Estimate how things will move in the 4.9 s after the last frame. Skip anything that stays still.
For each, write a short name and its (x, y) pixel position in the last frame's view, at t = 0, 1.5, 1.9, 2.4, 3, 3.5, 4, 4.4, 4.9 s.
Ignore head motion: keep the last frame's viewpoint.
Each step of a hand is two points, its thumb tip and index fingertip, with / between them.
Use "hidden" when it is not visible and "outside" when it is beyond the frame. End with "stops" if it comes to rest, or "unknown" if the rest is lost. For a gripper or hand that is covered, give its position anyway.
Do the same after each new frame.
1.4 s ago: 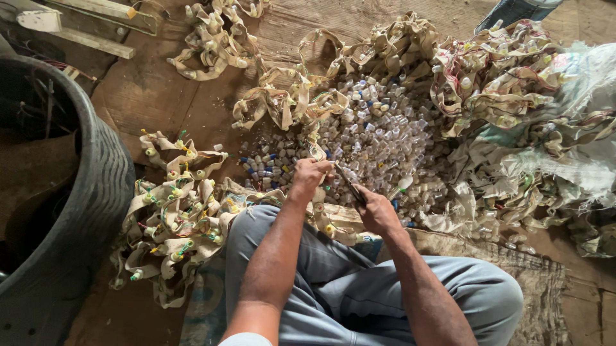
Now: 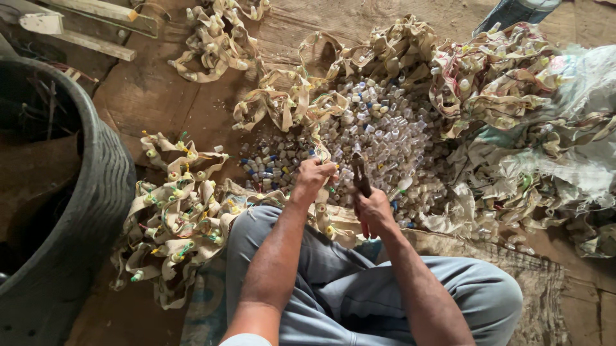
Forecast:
red-handled pliers: (363, 187) (375, 175) (368, 177) (374, 175) (362, 189) (372, 183) (354, 195) stops
beige fabric strip with caps: (322, 156) (347, 183) (343, 165) (342, 167) (324, 157) (322, 151) stops
left hand: (332, 169)/(330, 174) (349, 206)/(350, 214) (353, 176)/(353, 175) (348, 180)/(348, 174) (336, 165)/(332, 160) (332, 161)/(327, 156) (329, 161)/(326, 153) (329, 161)/(326, 154) (329, 165)/(327, 158)
right hand: (353, 192)/(352, 201) (359, 183)/(364, 166) (354, 184)/(360, 170) (360, 179)/(365, 168) (354, 191)/(354, 192) (365, 199)/(362, 197) (357, 213)/(354, 201) (354, 216)/(357, 211) (352, 209)/(356, 210)

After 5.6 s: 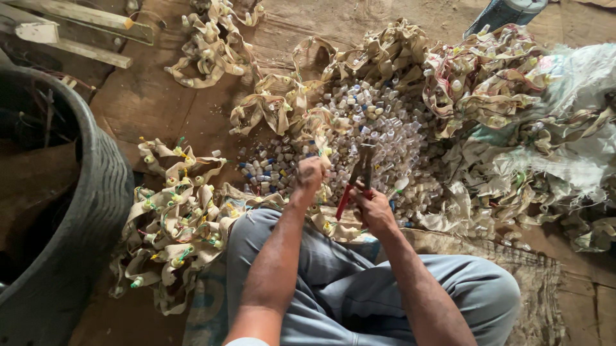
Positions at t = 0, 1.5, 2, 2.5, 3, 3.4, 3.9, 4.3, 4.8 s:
red-handled pliers: (361, 180) (371, 160) (361, 176) (355, 190) (351, 194) (354, 197) (359, 192) (369, 186) (375, 169)
beige fabric strip with caps: (323, 154) (334, 163) (318, 156) (316, 152) (322, 153) (323, 154) (318, 155) (320, 153) (344, 171)
left hand: (323, 163)/(324, 167) (343, 172)/(342, 164) (333, 162)/(326, 159) (330, 157)/(321, 158) (333, 160)/(324, 159) (334, 159)/(326, 157) (328, 156)/(324, 155) (328, 163)/(332, 156) (346, 187)/(352, 191)
right hand: (353, 190)/(351, 195) (356, 166)/(366, 158) (359, 185)/(362, 166) (356, 208)/(360, 208) (351, 211)/(356, 208) (346, 209)/(353, 201) (355, 193)/(346, 205) (359, 188)/(358, 197) (363, 173)/(363, 170)

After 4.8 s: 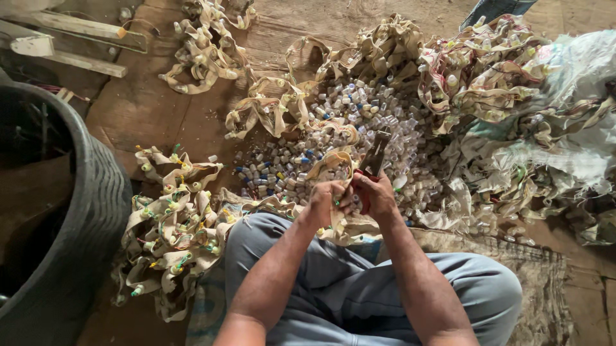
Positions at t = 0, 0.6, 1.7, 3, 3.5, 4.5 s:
red-handled pliers: (370, 169) (362, 167) (362, 179) (346, 196) (348, 200) (363, 177)
beige fabric strip with caps: (339, 173) (327, 170) (315, 163) (316, 161) (313, 162) (336, 185)
left hand: (341, 188)/(347, 192) (343, 173)/(344, 175) (327, 168)/(331, 167) (327, 167)/(325, 171) (324, 164)/(323, 161) (339, 206)/(342, 213)
right hand: (358, 174)/(358, 171) (348, 178)/(355, 169) (356, 186)/(356, 185) (350, 207)/(343, 190) (344, 192)/(340, 203) (351, 180)/(349, 176)

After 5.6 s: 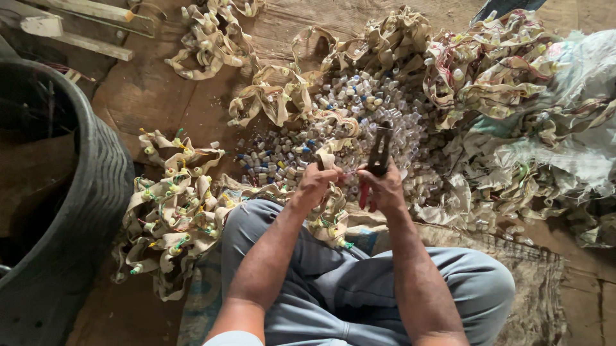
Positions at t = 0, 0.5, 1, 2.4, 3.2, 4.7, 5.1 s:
red-handled pliers: (376, 164) (366, 175) (369, 173) (349, 185) (351, 186) (372, 164) (369, 167)
beige fabric strip with caps: (326, 161) (325, 154) (322, 151) (318, 150) (319, 151) (346, 182) (345, 185)
left hand: (338, 172)/(341, 170) (336, 164)/(337, 158) (336, 158)/(337, 157) (315, 169)/(326, 159) (309, 163)/(316, 160) (337, 209)/(337, 219) (346, 206)/(337, 212)
right hand: (360, 170)/(367, 163) (358, 173)/(360, 174) (369, 170)/(364, 169) (357, 205)/(349, 183) (357, 209)/(348, 190) (357, 175)/(363, 172) (351, 179)/(361, 170)

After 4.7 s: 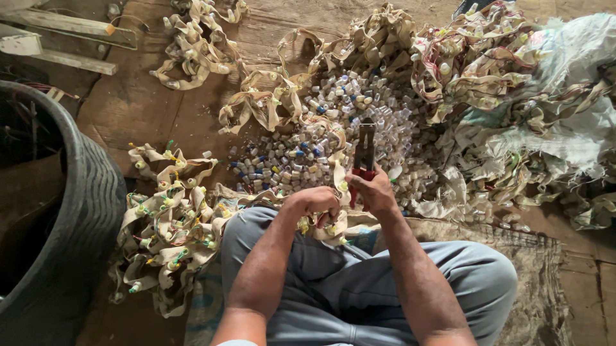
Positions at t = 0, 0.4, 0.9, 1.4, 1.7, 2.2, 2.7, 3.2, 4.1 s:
red-handled pliers: (363, 165) (361, 168) (370, 166) (371, 164) (358, 175) (365, 171) (361, 175) (340, 189) (348, 193)
beige fabric strip with caps: (339, 185) (338, 188) (337, 167) (328, 161) (313, 151) (305, 150) (301, 148) (299, 147) (318, 149)
left hand: (331, 212)/(332, 221) (340, 208)/(332, 215) (345, 174)/(345, 175) (339, 175)/(337, 169) (329, 164)/(327, 161) (323, 160)/(321, 159) (317, 155)/(314, 155) (313, 155)/(309, 153) (320, 165)/(316, 151)
right hand: (349, 177)/(355, 173) (344, 182)/(352, 171) (355, 173)/(354, 174) (356, 172)/(357, 168) (354, 175)/(353, 172) (362, 181)/(354, 179) (355, 199)/(349, 175) (352, 211)/(337, 190) (360, 212)/(345, 190)

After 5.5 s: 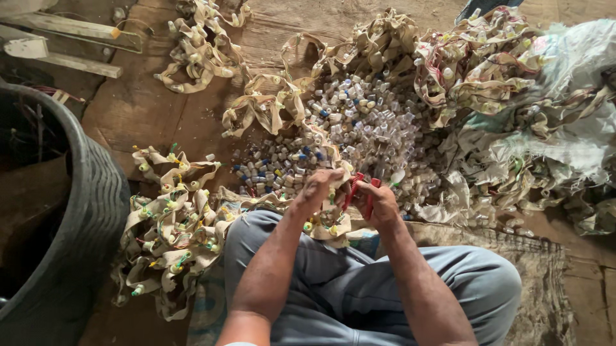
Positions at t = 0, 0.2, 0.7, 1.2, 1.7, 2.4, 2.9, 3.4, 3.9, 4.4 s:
red-handled pliers: (366, 180) (372, 177) (370, 171) (371, 172) (355, 182) (342, 190) (343, 190) (357, 186) (360, 176) (375, 163)
beige fabric strip with caps: (343, 173) (345, 179) (340, 173) (333, 168) (316, 153) (312, 151) (314, 153) (317, 159) (333, 177) (341, 167)
left hand: (339, 171)/(343, 194) (344, 184)/(348, 201) (347, 180)/(349, 179) (342, 177)/(339, 173) (324, 163)/(322, 161) (320, 160)/(318, 157) (322, 163)/(319, 162) (316, 158)/(321, 161) (332, 165)/(341, 174) (339, 178)/(329, 148)
right hand: (361, 183)/(350, 188) (362, 175)/(358, 181) (353, 179)/(358, 174) (357, 176)/(361, 174) (354, 194)/(352, 191) (344, 207)/(342, 193) (345, 206)/(343, 190) (350, 188)/(352, 197) (347, 174)/(350, 175) (358, 168)/(362, 167)

